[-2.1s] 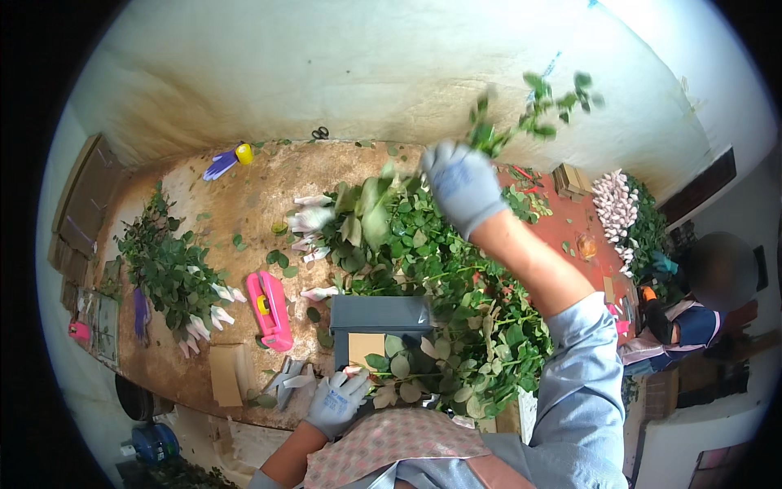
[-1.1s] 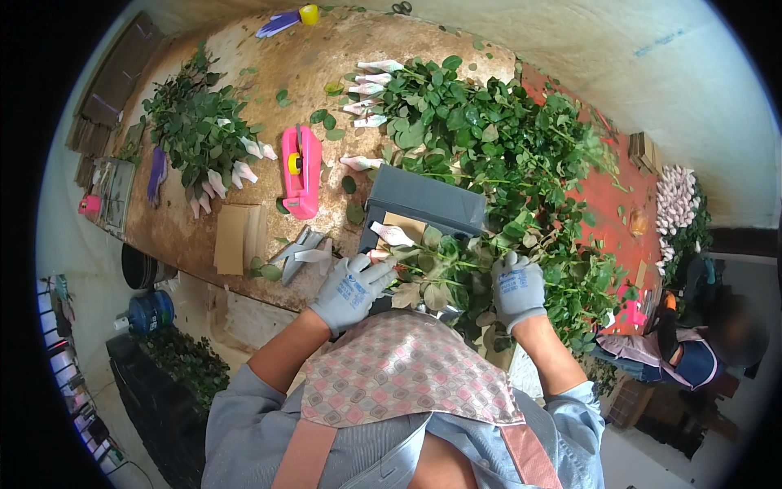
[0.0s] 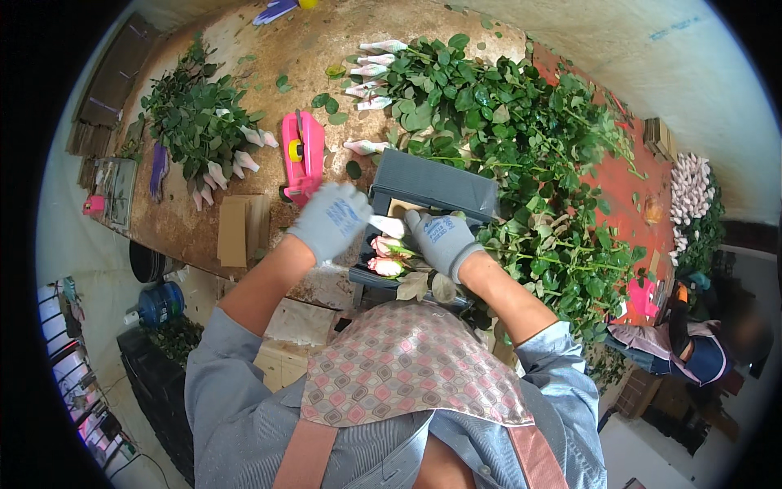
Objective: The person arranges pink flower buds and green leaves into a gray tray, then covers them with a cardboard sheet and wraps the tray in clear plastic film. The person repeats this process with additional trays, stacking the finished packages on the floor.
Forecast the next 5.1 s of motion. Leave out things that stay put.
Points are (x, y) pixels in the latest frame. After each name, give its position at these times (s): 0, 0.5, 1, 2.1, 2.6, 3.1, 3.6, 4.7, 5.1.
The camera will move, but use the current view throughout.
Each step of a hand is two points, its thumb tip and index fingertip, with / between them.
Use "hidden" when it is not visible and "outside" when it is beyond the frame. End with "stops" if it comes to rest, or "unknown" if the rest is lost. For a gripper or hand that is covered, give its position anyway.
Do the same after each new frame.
pink rose with leafy stem: hidden hidden hidden hidden hidden (499, 73) (514, 77) (543, 27) (501, 232)
white bud sleeve: (386, 225) (340, 227) stops
white bud sleeve: hidden hidden hidden hidden hidden (386, 45) (386, 45) outside (383, 207)
left hand: (348, 220)/(348, 216) (376, 284)/(398, 262) (376, 279)/(402, 251) (391, 287)/(406, 261) (388, 287)/(404, 261) (376, 282)/(397, 253) (376, 277)/(395, 255) (375, 276)/(399, 248) (385, 278)/(400, 245)
right hand: (423, 234)/(417, 222) (414, 243)/(411, 227) (414, 246)/(413, 228) (433, 240)/(429, 217) (418, 253)/(411, 232) (477, 256)/(483, 241) (513, 77)/(511, 66) (606, 80)/(606, 64) (561, 264)/(563, 256)

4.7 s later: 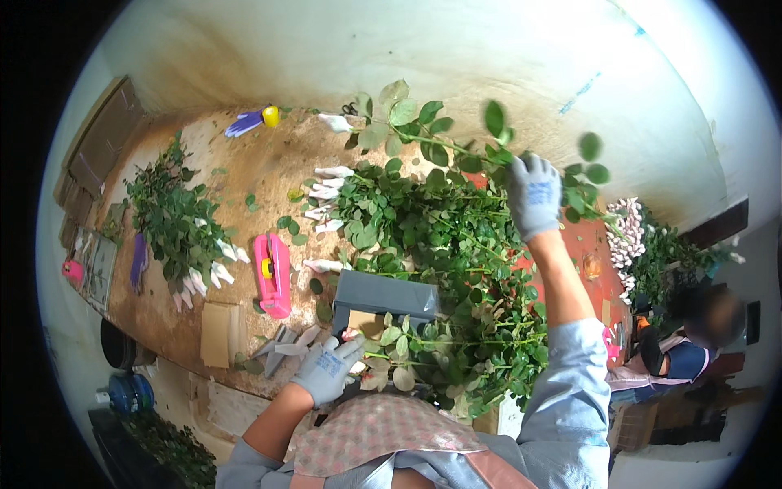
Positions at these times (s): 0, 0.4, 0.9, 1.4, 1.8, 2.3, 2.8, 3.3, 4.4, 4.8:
pink rose with leafy stem: (458, 147) (447, 324) (430, 332) (434, 336) (433, 335) (434, 332) (435, 333) (442, 326) stops
white bud sleeve: (335, 122) (345, 316) (355, 317) (348, 321) (343, 319) (300, 303) hidden hidden hidden hidden
left hand: (345, 374)/(362, 349) (354, 376)/(363, 347) (343, 371)/(363, 347) (348, 372)/(364, 348) (332, 325)/(335, 317) (289, 317)/(288, 312) (356, 360)/(363, 339) (349, 363)/(358, 344) (355, 360)/(363, 341) (354, 367)/(361, 342)
right hand: (514, 177)/(512, 164) (506, 339)/(506, 332) (450, 337)/(448, 325) (370, 327)/(366, 317) (370, 326)/(366, 317) (375, 325)/(370, 316) (368, 328)/(366, 319) (371, 301)/(368, 288) (424, 248)/(423, 243) (415, 192)/(415, 190)

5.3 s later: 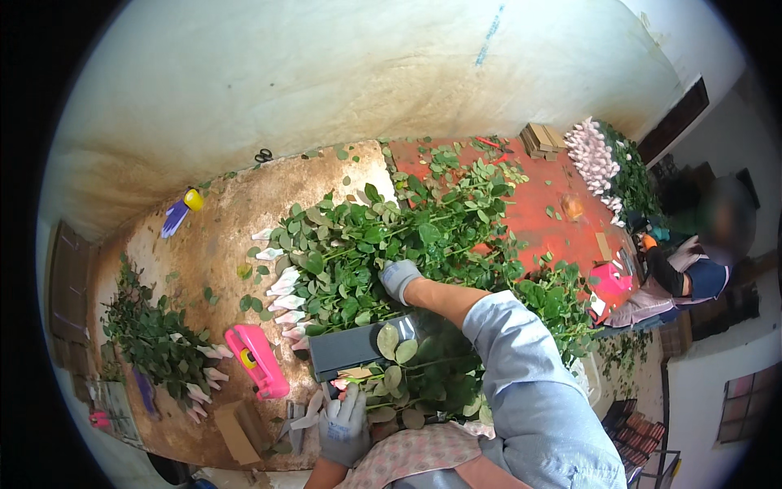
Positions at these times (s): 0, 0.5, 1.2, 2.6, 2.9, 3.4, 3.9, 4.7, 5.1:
pink rose with leafy stem: hidden hidden (397, 257) (418, 56) (417, 269) (440, 334) (429, 361) (432, 357) (429, 348)
white bud sleeve: hidden hidden hidden hidden (270, 348) (357, 348) (339, 368) (348, 371) (309, 372)
left hand: (363, 420)/(363, 397) (363, 421)/(361, 398) (364, 419)/(363, 398) (365, 418)/(362, 396) (368, 414)/(365, 390) (370, 407)/(364, 396) (363, 412)/(359, 408) (334, 383)/(333, 379) (294, 399)/(294, 396)
right hand: (386, 282)/(388, 280) (352, 249)/(352, 243) (402, 274)/(396, 266) (434, 87)/(425, 64) (488, 231)/(462, 210) (477, 340)/(472, 335) (367, 370)/(357, 355) (370, 366)/(361, 356) (375, 360)/(365, 351)

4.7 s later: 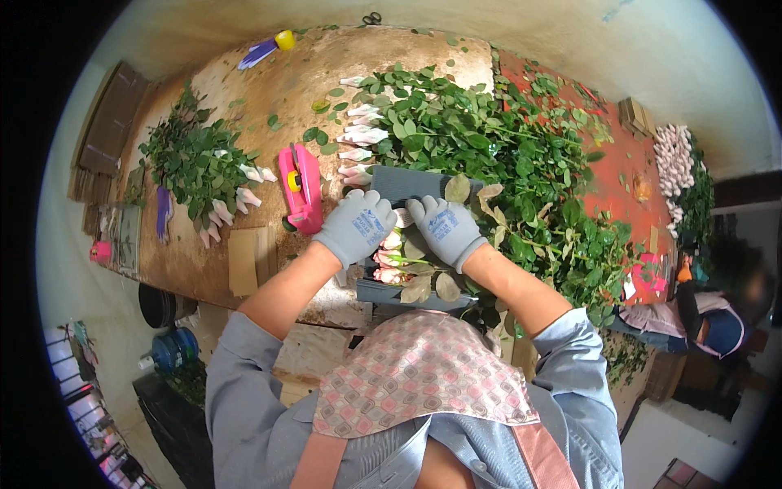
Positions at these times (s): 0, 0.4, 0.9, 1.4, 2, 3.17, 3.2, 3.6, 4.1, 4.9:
pink rose with leafy stem: (486, 235) (489, 223) (482, 214) (480, 219) (478, 224) (477, 215) (476, 215) (479, 221) (474, 229) (471, 230)
white bud sleeve: (398, 218) (357, 205) hidden hidden hidden hidden hidden hidden hidden hidden
left hand: (378, 224)/(379, 220) (329, 229)/(330, 227) (397, 235)/(388, 213) (405, 231)/(397, 221) (397, 234)/(396, 225) (412, 289)/(407, 253) (411, 288)/(407, 253) (403, 288)/(407, 252) (333, 291)/(319, 258) (338, 284)/(329, 272)
right hand: (422, 221)/(418, 207) (429, 217)/(423, 204) (425, 220)/(418, 203) (417, 228)/(407, 209) (411, 230)/(409, 220) (419, 238)/(419, 226) (420, 238)/(419, 226) (422, 239)/(420, 227) (415, 238)/(410, 219) (409, 268)/(412, 244)

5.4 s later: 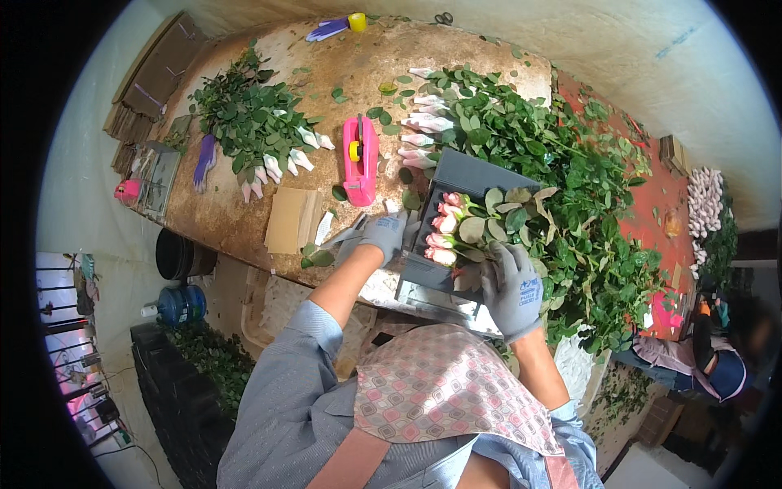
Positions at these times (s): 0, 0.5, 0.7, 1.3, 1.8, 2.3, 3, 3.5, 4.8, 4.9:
bunch of white bud sleeves: (391, 213) (389, 217) (402, 222) (345, 221) (345, 233) hidden hidden hidden hidden hidden
brown cardboard sheet: (286, 220) (286, 220) (286, 220) (286, 220) (286, 220) (286, 220) (283, 210) (431, 262) (461, 219) (461, 219)
left hand: (394, 233)/(401, 215) (398, 226)/(396, 218) (415, 231)/(413, 221) (338, 232)/(332, 218) (342, 246)/(335, 233) (295, 314)/(292, 298) (294, 226)/(256, 201) (418, 294)/(398, 227) (437, 247)/(460, 215) (438, 247)/(461, 215)
right hand: (486, 270)/(494, 244) (500, 274)/(508, 249) (498, 271)/(504, 248) (484, 272)/(489, 247) (474, 268)/(478, 244) (487, 267)/(492, 244) (482, 281)/(485, 257) (440, 266)/(438, 252) (462, 247)/(469, 230) (458, 261)/(466, 240)

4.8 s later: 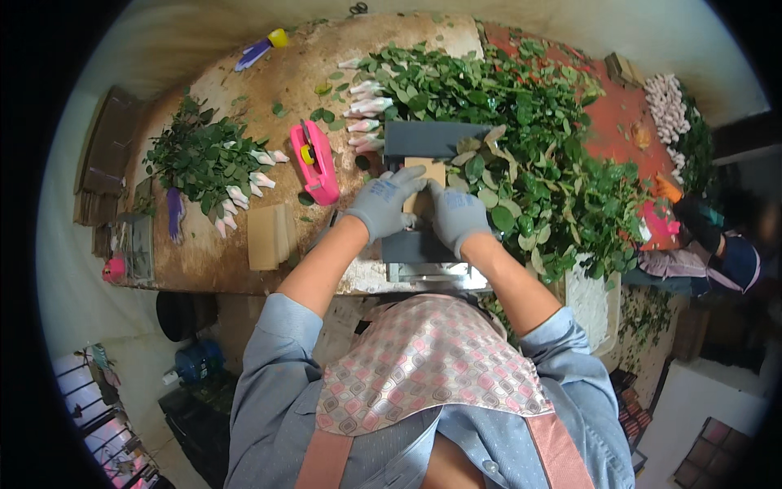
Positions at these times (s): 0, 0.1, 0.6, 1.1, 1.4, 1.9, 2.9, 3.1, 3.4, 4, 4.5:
gray corrugated wrapper with clear film: (434, 196) (434, 192) (435, 191) (435, 182) (431, 184) (442, 181) (429, 200) (430, 195) (424, 199) (442, 194) (442, 194)
gray metal stapler: (328, 226) (328, 226) (328, 226) (328, 226) (328, 226) (328, 226) (328, 226) (328, 226) (324, 230) (347, 248) (366, 221)
left hand: (410, 218)/(423, 181) (411, 218)/(423, 181) (419, 220)/(427, 182) (405, 198)/(414, 178) (429, 239)/(430, 215) (434, 239)/(440, 216) (451, 253)/(448, 231) (442, 249)/(441, 232) (359, 241)/(346, 224) (351, 255)/(360, 241) (359, 234)/(360, 220)
right hand: (433, 211)/(436, 193) (434, 225)/(434, 202) (449, 251)/(443, 229) (449, 186)/(456, 182) (449, 187)/(452, 186) (425, 133)/(441, 125) (460, 206)/(466, 194) (455, 209)/(463, 197) (419, 199)/(434, 199) (406, 196)/(425, 192) (405, 198)/(419, 196)

